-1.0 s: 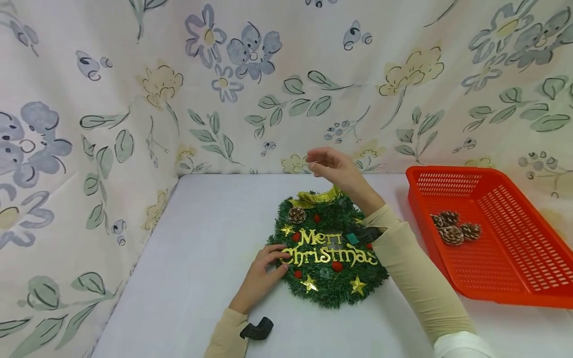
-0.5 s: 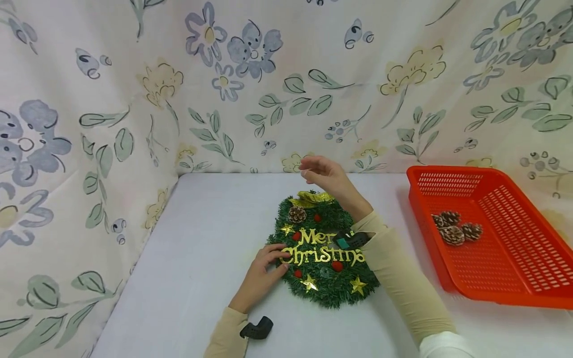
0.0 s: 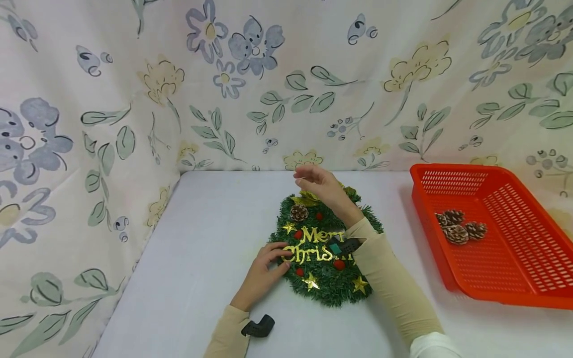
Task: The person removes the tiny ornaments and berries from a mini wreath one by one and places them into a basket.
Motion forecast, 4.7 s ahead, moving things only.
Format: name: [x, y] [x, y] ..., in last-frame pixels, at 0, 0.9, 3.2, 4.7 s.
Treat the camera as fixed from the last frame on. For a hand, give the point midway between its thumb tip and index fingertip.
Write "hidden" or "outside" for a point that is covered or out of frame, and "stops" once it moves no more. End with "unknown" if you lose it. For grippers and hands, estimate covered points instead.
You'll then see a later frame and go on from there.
right hand: [296, 176] [296, 190] [292, 210] [294, 209]

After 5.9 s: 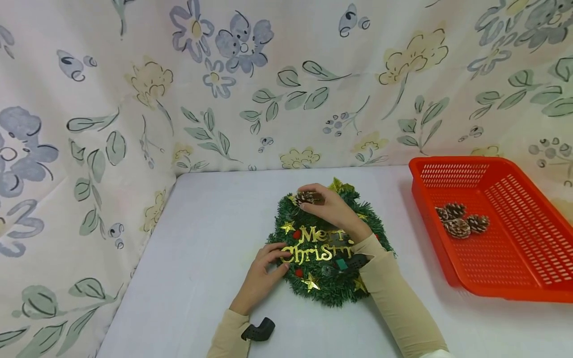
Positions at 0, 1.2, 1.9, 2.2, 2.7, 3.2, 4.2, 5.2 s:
white-tipped pine cone: [309, 198] [324, 191] [334, 188] [337, 187] [344, 186] [353, 180] [380, 171] [411, 170]
right hand: [300, 198] [316, 191] [325, 188] [328, 188] [337, 187] [348, 181] [375, 171] [408, 166]

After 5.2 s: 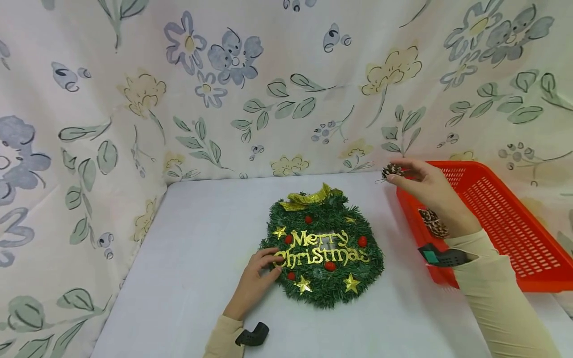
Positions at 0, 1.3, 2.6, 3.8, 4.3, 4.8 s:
white-tipped pine cone: [393, 172] [427, 175] [440, 181] [450, 189] [452, 190] [455, 192]
right hand: [390, 169] [425, 173] [437, 176] [449, 183] [451, 185] [454, 189]

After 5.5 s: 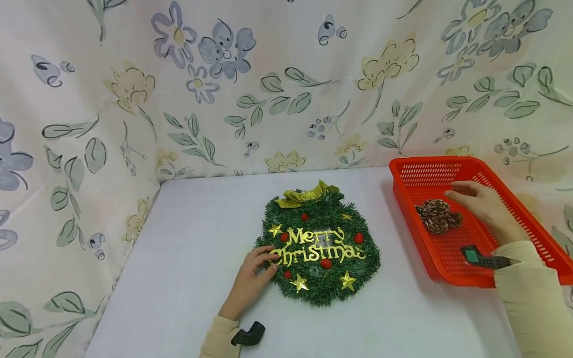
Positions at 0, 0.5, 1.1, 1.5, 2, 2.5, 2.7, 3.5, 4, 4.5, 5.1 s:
right hand: [453, 188] [450, 182] [444, 172] [438, 168] [428, 170] [404, 174] [397, 175] [366, 194] [346, 203] [322, 216] [302, 233]

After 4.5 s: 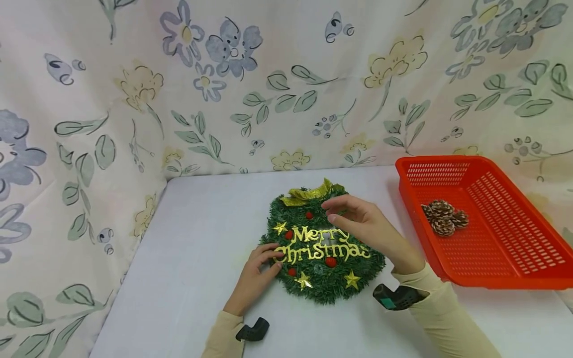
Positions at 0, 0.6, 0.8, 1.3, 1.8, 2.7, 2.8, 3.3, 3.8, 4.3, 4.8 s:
right hand: [327, 214] [307, 231] [300, 237] [290, 250] [286, 262] [286, 277] [287, 278] [290, 279] [291, 283] [290, 282] [290, 277]

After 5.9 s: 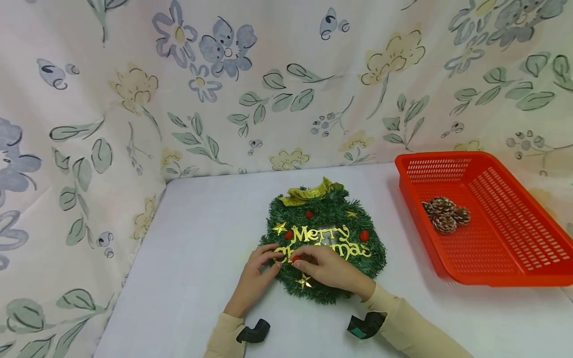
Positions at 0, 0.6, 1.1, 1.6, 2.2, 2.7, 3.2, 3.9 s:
small red berry: [295, 259] [304, 246] [317, 229] [329, 215] [355, 198] [374, 189] [392, 182] [414, 174]
right hand: [290, 264] [300, 249] [314, 233] [327, 219] [355, 201] [374, 191] [393, 183] [416, 176]

